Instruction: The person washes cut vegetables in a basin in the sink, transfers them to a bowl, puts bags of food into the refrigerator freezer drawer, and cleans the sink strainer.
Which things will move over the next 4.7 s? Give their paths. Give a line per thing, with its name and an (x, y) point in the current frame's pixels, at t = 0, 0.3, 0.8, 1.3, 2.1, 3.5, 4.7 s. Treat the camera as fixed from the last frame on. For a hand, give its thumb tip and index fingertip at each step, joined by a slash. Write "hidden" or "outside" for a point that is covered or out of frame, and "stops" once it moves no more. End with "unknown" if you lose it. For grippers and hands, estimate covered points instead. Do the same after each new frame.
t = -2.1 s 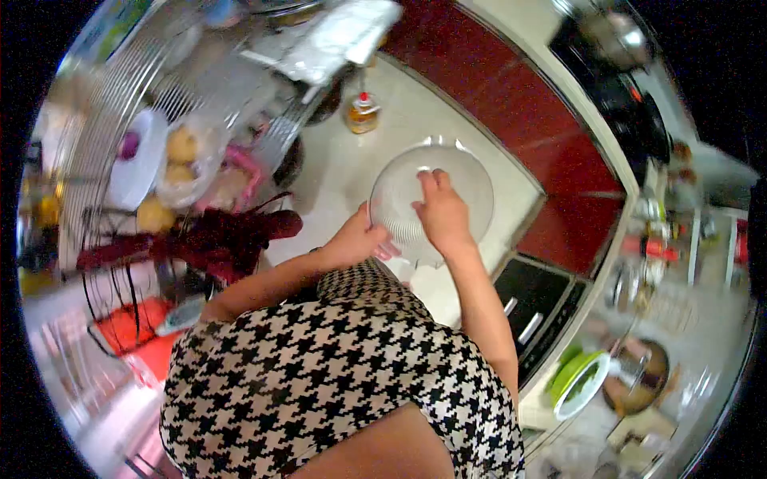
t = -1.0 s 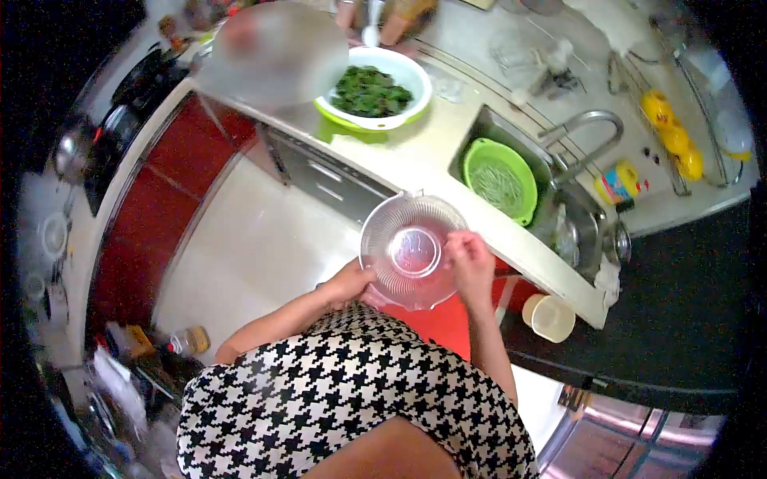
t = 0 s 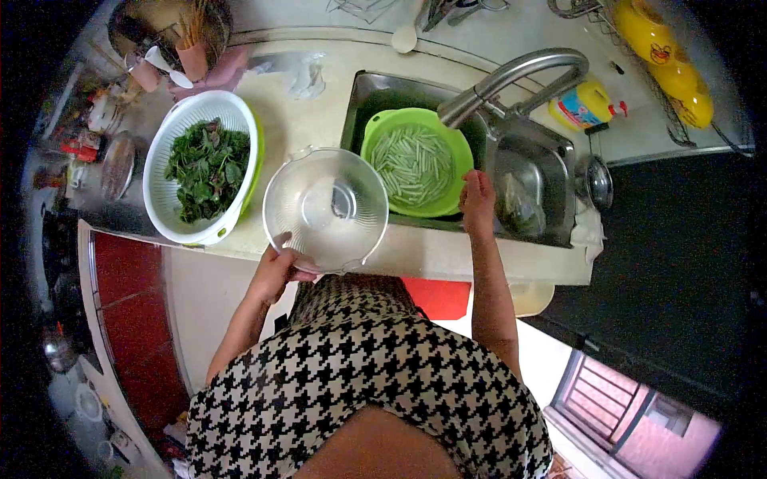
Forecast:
clear ribbed plastic bowl: (325, 208) (311, 212) (310, 201) (273, 212) (252, 213) (297, 210) (266, 225)
cut green beans: (411, 164) (411, 164) (379, 169) (357, 173) (341, 186) (275, 219) (266, 228)
left hand: (293, 252)/(289, 235) (290, 257)/(284, 244) (295, 248)/(285, 235) (261, 255)/(256, 244) (237, 250)/(236, 238) (274, 245)/(278, 234) (252, 264)/(248, 253)
right hand: (475, 172)/(465, 180) (424, 162)/(433, 157) (372, 191)/(384, 170) (355, 192)/(365, 171) (363, 179)/(384, 169) (294, 224)/(295, 193) (349, 197)/(353, 184)

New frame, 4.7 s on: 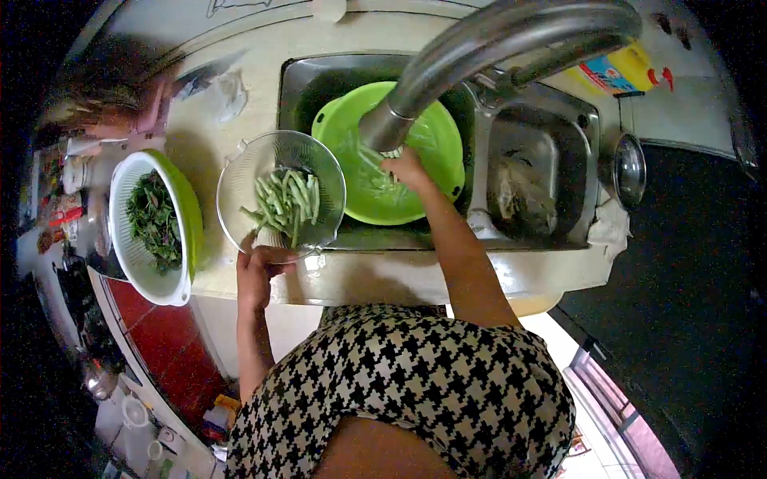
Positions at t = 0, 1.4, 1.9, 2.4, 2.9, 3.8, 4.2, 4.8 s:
clear ribbed plastic bowl: (282, 195) (237, 204) (232, 181) stops
cut green beans: (284, 201) (246, 200) (246, 182) stops
left hand: (261, 248)/(255, 232) (235, 258)/(233, 241) (216, 230)/(230, 221) (355, 191)/(349, 166) (386, 184)/(383, 188) (286, 179)/(280, 172) (183, 195)/(195, 182) (358, 221)/(357, 194)
right hand: (383, 162)/(388, 147) (397, 134)/(416, 116) (376, 171)/(373, 149) (359, 150)/(357, 137) (391, 183)/(399, 179) (315, 157)/(305, 159) (213, 175)/(217, 164) (379, 161)/(372, 146)

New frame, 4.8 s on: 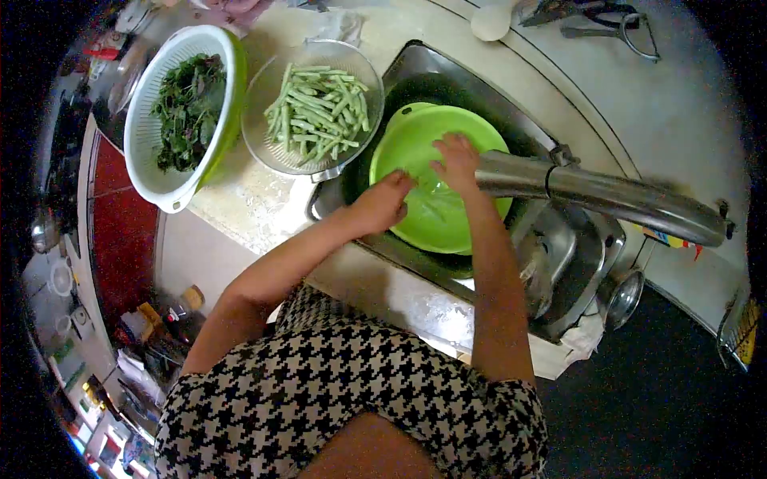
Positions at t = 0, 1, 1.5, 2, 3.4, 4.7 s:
left hand: (404, 207)/(415, 184) (423, 200)/(410, 197) (278, 159)/(284, 128) (394, 256)/(404, 248) (319, 227)/(320, 218) (321, 227)/(321, 219)
right hand: (436, 161)/(439, 146) (435, 188)/(426, 180) (444, 171)/(447, 162) (434, 162)/(430, 151) (404, 140)/(401, 148) (419, 185)/(427, 176)

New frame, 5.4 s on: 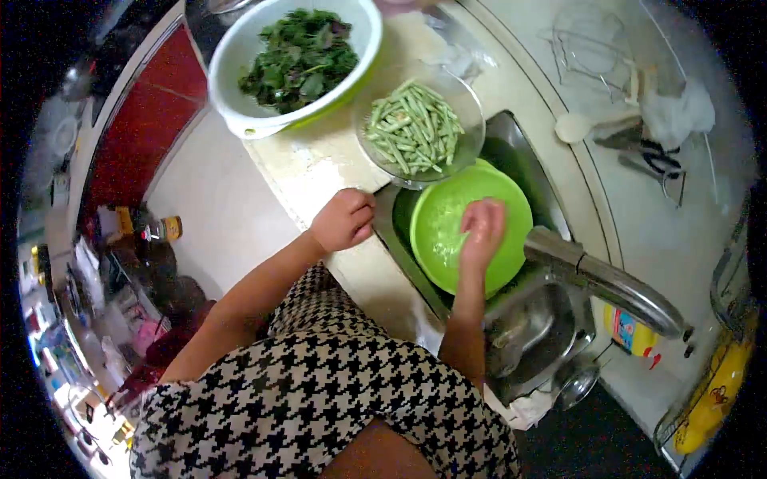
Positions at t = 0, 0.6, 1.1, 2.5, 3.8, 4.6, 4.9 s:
white and green colander of leafy greens: (296, 62) (296, 62) (295, 49) (285, 24) (330, 2) stops
seasoning jar with green flip lid: hidden outside outside outside (339, 169) (418, 231) (435, 277)
left hand: (369, 225)/(367, 218) (273, 214)/(274, 189) (171, 130)/(173, 121) outside (289, 166)/(297, 173) (374, 246)/(386, 236) (402, 294)/(404, 281)
right hand: (475, 203)/(472, 203) (399, 174)/(432, 155) (273, 99)/(284, 103) (252, 32)/(278, 52) (378, 299)/(392, 293) (448, 261)/(455, 262) (447, 284)/(454, 281)

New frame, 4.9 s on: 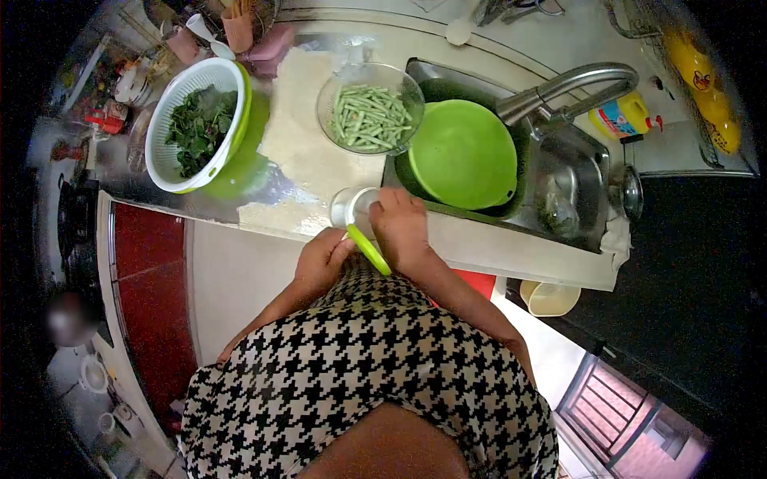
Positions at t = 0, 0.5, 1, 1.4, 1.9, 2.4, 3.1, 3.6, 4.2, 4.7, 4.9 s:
seasoning jar with green flip lid: (356, 214) (393, 230) (384, 225) (375, 219) (380, 213) (369, 203) (348, 208) (350, 208) (379, 207) (325, 181) (306, 164)
small seasoning spoon: hidden hidden hidden hidden (390, 207) (380, 201) (381, 91) (389, 91) (389, 204) (322, 182) (302, 163)
left hand: (352, 239)/(352, 235) (374, 248)/(377, 249) (364, 248)/(370, 246) (358, 250)/(363, 241) (365, 239)/(368, 235) (351, 230)/(356, 229) (335, 234)/(343, 235) (336, 234)/(344, 234) (358, 234)/(363, 237) (315, 214)/(323, 217) (293, 194)/(300, 200)
right hand: (381, 218)/(384, 213) (400, 228)/(400, 223) (399, 223)/(401, 219) (385, 226)/(391, 220) (399, 217)/(408, 216) (408, 203)/(406, 208) (408, 96)/(409, 99) (411, 95)/(418, 99) (412, 206)/(415, 200) (455, 178)/(455, 170) (425, 173)/(427, 163)

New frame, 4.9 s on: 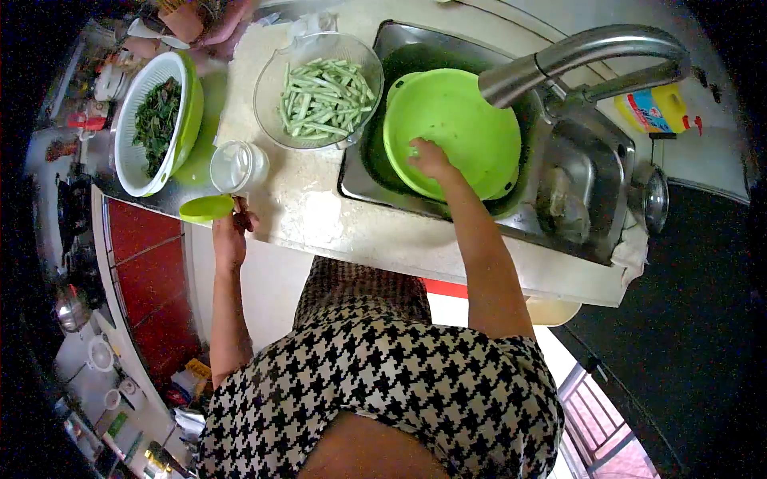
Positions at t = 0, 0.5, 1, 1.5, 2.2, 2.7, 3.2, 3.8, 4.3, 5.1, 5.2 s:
seasoning jar with green flip lid: (236, 171) (224, 145) stops
left hand: (230, 203)/(239, 209) (206, 175)/(220, 173) (248, 190)/(238, 186) (252, 186)/(243, 184) (251, 186)/(244, 185) (251, 184)/(245, 184) (251, 184)/(245, 184) stops
right hand: (410, 159)/(413, 146) (404, 153)/(405, 155) (465, 123)/(462, 126) (440, 142)/(448, 147) (440, 95)/(428, 106) (463, 109)/(456, 108) (410, 104)/(409, 106) (408, 104)/(409, 114) (326, 114)/(328, 101) (450, 126)/(450, 121) (452, 128)/(452, 123)

